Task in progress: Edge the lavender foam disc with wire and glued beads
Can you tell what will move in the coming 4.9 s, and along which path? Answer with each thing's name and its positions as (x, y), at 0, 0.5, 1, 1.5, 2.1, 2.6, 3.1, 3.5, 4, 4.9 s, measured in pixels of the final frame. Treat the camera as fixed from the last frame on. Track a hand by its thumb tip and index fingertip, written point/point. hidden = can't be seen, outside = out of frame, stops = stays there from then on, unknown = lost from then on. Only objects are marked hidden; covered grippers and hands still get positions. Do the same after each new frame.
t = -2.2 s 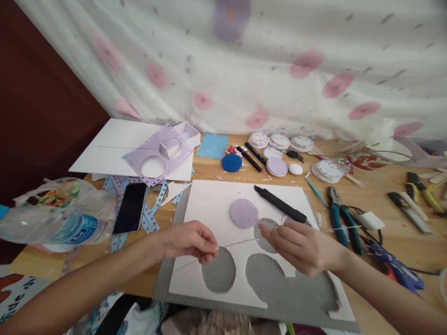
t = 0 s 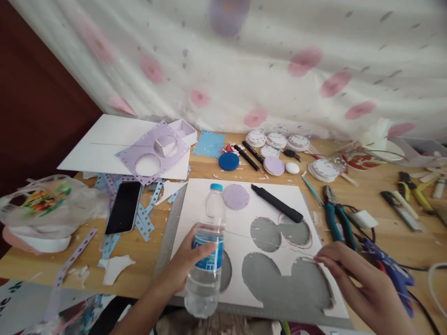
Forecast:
thin silver wire: (297, 257) (290, 255) (275, 271) (235, 218) (228, 232) (226, 238) (224, 234) (227, 237) (234, 252) hidden
clear water bottle with blue cap and label: (207, 249) (207, 251) (209, 270) (220, 245) (206, 226) (207, 222) (208, 220) (211, 221) (205, 249) (203, 297)
left hand: (215, 240)/(213, 228) (200, 220)/(217, 227) (205, 240)/(226, 246) (224, 256)/(222, 235) (214, 228)/(208, 218) (216, 225)/(209, 217) (216, 218)/(209, 211) (218, 223)/(210, 217) (215, 229)/(211, 233) (210, 263)/(233, 299)
right hand: (323, 264)/(318, 262) (315, 261)/(311, 261) (308, 255)/(301, 259) (250, 189)/(246, 196) (243, 248)/(237, 248) (234, 251)/(228, 253) (235, 249)/(227, 249) (239, 253)/(232, 256) (242, 259)/(238, 263) (241, 290)/(246, 305)

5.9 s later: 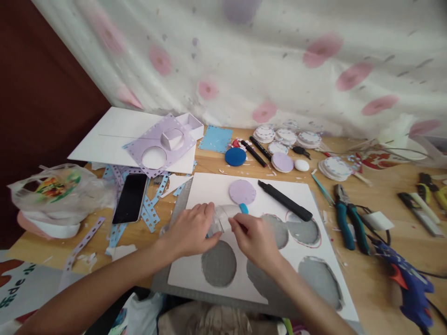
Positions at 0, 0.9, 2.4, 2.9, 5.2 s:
thin silver wire: (226, 217) (232, 220) (237, 220) (235, 223) (246, 207)
clear water bottle with blue cap and label: (213, 223) (211, 229) (217, 246) (217, 247) hidden
left hand: (220, 231)/(214, 213) (225, 226)/(221, 211) (230, 220)/(228, 215) (226, 217)/(229, 211) unknown
right hand: (232, 219)/(236, 235) (237, 217)/(229, 208) (247, 223)/(234, 205) (248, 224)/(235, 206) (261, 207)/(265, 187)

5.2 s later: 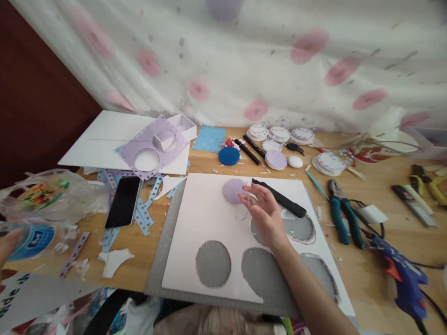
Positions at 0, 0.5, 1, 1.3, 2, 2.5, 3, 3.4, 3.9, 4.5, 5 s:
thin silver wire: (237, 207) (238, 206) (234, 206) (236, 202) (230, 225) (232, 228) (223, 239) (220, 234) (224, 228) (225, 236) (224, 236)
right hand: (251, 206)/(255, 186) (252, 202)/(253, 187) (249, 212)/(258, 187) (259, 209)/(257, 190) (233, 213)/(234, 210) (237, 219)/(230, 218) (227, 225)/(227, 230) (231, 224)/(229, 229) (229, 218)/(228, 218) (227, 221)/(230, 229) (232, 215)/(230, 223)

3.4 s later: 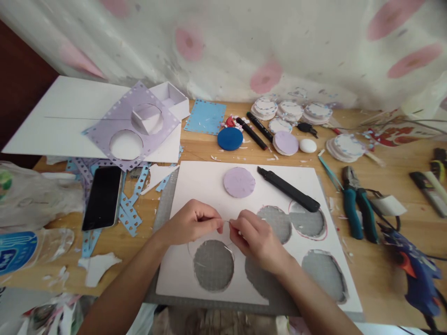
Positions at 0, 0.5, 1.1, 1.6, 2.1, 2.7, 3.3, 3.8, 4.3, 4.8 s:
thin silver wire: (222, 240) (226, 235) (229, 245) (228, 246) (231, 245) (241, 214) (268, 203) (239, 202) (236, 220) (245, 232)
lavender foam disc: (239, 182) (239, 182) (239, 182) (239, 182) (239, 182) (239, 182) (239, 184) (226, 201) (222, 214) (221, 230)
left hand: (222, 222)/(222, 234) (220, 212)/(223, 225) (228, 228)/(224, 237) (227, 224)/(226, 229) (225, 218)/(226, 226) (212, 197)/(217, 194) (239, 191)/(231, 170) (226, 207)/(227, 193) (223, 212)/(225, 198) (214, 228)/(233, 210)
right hand: (234, 226)/(232, 232) (233, 222)/(231, 220) (231, 226)/(234, 233) (237, 220)/(235, 228) (240, 216)/(238, 227) (240, 206)/(229, 211) (263, 196)/(268, 190) (247, 206)/(245, 201) (245, 205)/(253, 207) (244, 206)/(243, 211)

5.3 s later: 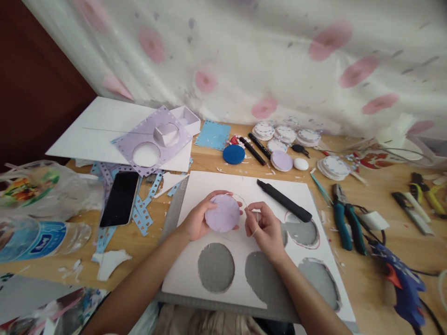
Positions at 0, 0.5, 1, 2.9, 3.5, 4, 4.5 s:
thin silver wire: (244, 212) (238, 217) (237, 215) (246, 191) stops
lavender foam disc: (222, 213) (224, 219) (223, 220) (223, 207) (228, 206) stops
blue hot glue gun: (400, 272) (400, 272) (400, 272) hidden (269, 220) stops
left hand: (218, 206)/(230, 195) (217, 210)/(232, 203) (219, 199)/(234, 202) (213, 210)/(220, 189) (222, 216)/(226, 190) stops

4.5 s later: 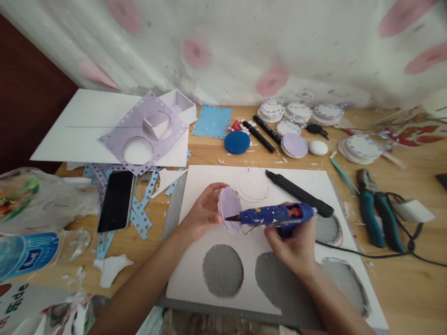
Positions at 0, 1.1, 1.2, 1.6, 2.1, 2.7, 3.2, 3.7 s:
lavender foam disc: (230, 209) (224, 204) (224, 204) (220, 201) stops
blue hot glue gun: (277, 216) (276, 218) (276, 218) (276, 218) (279, 217) (282, 214) (285, 212) (287, 211)
left hand: (221, 221)/(228, 188) (209, 208)/(222, 182) (207, 207)/(222, 182) (202, 204)/(219, 180) (194, 201)/(216, 178) (193, 202)/(218, 177) (193, 201)/(217, 177) (193, 201)/(220, 180)
right hand: (270, 223)/(281, 211) (270, 226)/(276, 208) (270, 226)/(276, 209) (271, 225)/(278, 208) (275, 222)/(280, 208) (280, 220)/(285, 206) (283, 217)/(288, 204) (284, 215)/(288, 205)

